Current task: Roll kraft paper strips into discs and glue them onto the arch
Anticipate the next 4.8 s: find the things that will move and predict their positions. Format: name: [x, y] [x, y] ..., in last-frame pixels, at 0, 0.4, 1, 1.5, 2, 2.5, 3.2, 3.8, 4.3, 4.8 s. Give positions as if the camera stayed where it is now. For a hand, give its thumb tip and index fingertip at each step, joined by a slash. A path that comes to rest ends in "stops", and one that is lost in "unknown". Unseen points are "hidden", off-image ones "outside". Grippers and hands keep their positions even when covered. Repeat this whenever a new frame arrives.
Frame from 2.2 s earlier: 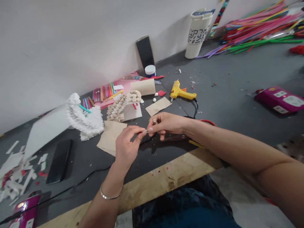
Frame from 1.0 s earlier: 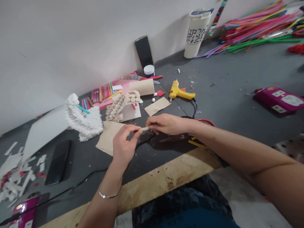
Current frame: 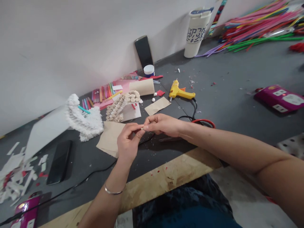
right hand: [142, 129]/[147, 129] [143, 132]/[144, 133] [141, 133]/[147, 131] [143, 130]/[141, 133] [146, 131]/[147, 133] [142, 129]/[145, 132] [143, 130]/[143, 133] [143, 133]/[147, 134] stops

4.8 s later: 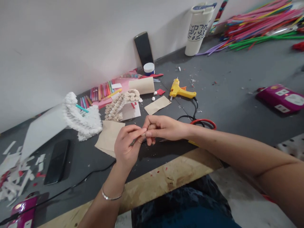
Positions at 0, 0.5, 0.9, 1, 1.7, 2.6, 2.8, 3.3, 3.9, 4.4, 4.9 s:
small rolled kraft paper strip: [145, 132] [144, 131] [145, 133] [144, 130] [144, 132] [137, 133] [144, 138] [142, 140] [139, 137] [140, 139] [139, 142]
left hand: [145, 134]/[144, 128] [144, 131]/[144, 135] [144, 131]/[143, 138] [142, 129]/[142, 130] [142, 135]/[144, 132] [135, 135]/[137, 137] [140, 140]/[143, 140] [139, 142]/[143, 141] [137, 139]/[141, 136] [141, 141]/[142, 138] [141, 142]/[141, 142]
right hand: [145, 134]/[146, 132] [146, 133]/[145, 131] [146, 133]/[146, 132] [146, 131]/[147, 129] [143, 132]/[149, 135] [151, 131]/[155, 134] [145, 130]/[151, 134] [141, 138]/[149, 141] [139, 137]/[145, 141] [140, 138]/[147, 140] [137, 142]/[147, 143]

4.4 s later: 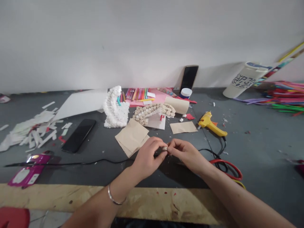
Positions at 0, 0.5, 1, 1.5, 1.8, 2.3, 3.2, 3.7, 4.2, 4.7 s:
small rolled kraft paper strip: [165, 148] [168, 151] [167, 150] [170, 147] [169, 147] [169, 147] [152, 135] [155, 137] stops
yellow hot glue gun: [210, 124] [210, 124] [210, 124] [210, 124] [210, 124] [210, 124] [210, 124] [209, 120] [202, 130] [194, 153]
left hand: [168, 151]/[168, 148] [170, 152]/[169, 152] [169, 153]/[170, 150] [170, 150]/[170, 148] [169, 150]/[170, 148] [168, 149]/[169, 149] [151, 134]/[150, 133] [153, 135]/[153, 136] [154, 136]/[155, 138] [156, 137]/[157, 138]
right hand: [166, 147]/[171, 153] [168, 150]/[173, 156] [167, 149]/[171, 154] [172, 148]/[172, 152] [170, 147]/[172, 152] [169, 147]/[172, 152] [188, 173]/[191, 179] [206, 126]/[209, 119] [195, 136]/[196, 141] [189, 161]/[182, 163]

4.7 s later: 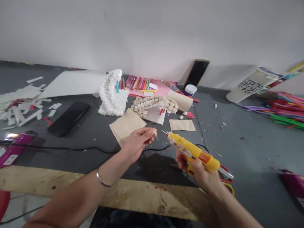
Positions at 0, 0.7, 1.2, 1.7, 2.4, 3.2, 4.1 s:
small rolled kraft paper strip: [155, 132] [157, 134] [156, 133] [154, 130] [155, 131] [163, 139] [166, 143]
yellow hot glue gun: [192, 152] [187, 154] [186, 155] [200, 149] [207, 133] [213, 138] [213, 138]
left hand: [155, 131]/[155, 132] [157, 133]/[157, 134] [156, 132]/[156, 133] [154, 129]/[154, 131] [156, 131]/[155, 129] [162, 139]/[159, 135] [165, 141]/[158, 141]
right hand: [188, 160]/[177, 161] [179, 159]/[180, 167] [179, 159]/[178, 167] [192, 153]/[185, 153] [201, 137]/[206, 137] [167, 142]/[166, 139] [170, 145]/[168, 145]

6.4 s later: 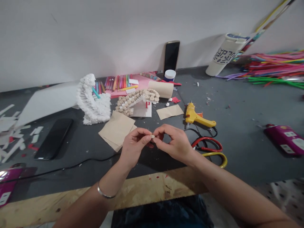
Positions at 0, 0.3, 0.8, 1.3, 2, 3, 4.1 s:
right hand: [155, 138]/[154, 138] [155, 138]/[155, 138] [155, 137]/[155, 136] [156, 137]/[155, 136] [155, 137]/[155, 135] [152, 132]/[153, 131] [151, 135]/[152, 132]

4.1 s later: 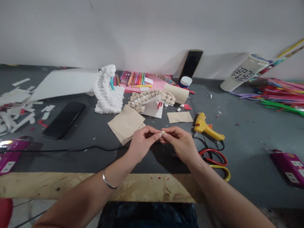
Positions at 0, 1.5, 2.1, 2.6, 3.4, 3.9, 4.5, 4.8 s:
small rolled kraft paper strip: [162, 132] [162, 132] [164, 129] [162, 126] [166, 127] [162, 132] stops
left hand: [164, 133]/[160, 135] [163, 133]/[158, 134] [155, 126]/[154, 127] [150, 123]/[150, 124] [152, 126]/[153, 126] [163, 135]/[162, 130] [165, 135]/[161, 133] [165, 134]/[163, 132]
right hand: [163, 134]/[162, 131] [161, 134]/[159, 130] [163, 131]/[161, 127] [164, 127]/[162, 126] [168, 129]/[168, 126] [165, 133]/[164, 132] [166, 133]/[163, 133] [167, 130]/[167, 132]

